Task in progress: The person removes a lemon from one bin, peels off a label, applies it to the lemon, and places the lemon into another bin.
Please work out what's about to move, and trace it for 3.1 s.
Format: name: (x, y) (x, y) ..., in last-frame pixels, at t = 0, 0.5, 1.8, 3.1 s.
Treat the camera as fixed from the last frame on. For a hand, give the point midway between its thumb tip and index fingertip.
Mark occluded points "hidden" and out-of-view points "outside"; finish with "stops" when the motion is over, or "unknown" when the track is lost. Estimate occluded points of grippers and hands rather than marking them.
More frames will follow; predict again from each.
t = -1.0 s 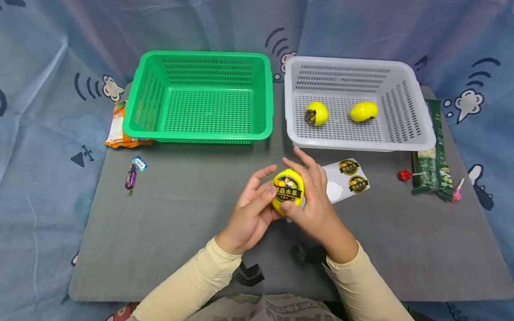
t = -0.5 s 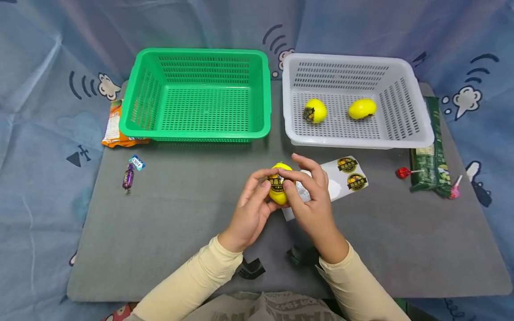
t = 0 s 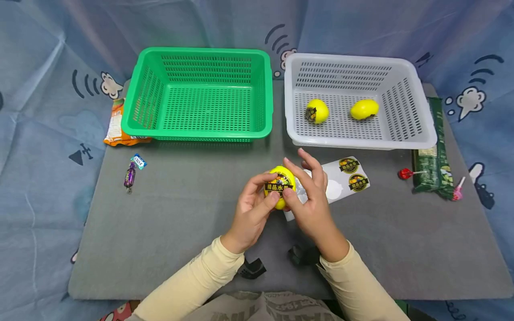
yellow lemon with black and gold label: (280, 187) (281, 190) (278, 189) (294, 134)
left hand: (284, 185) (285, 187) (282, 184) (299, 135)
right hand: (293, 173) (292, 177) (286, 179) (360, 143)

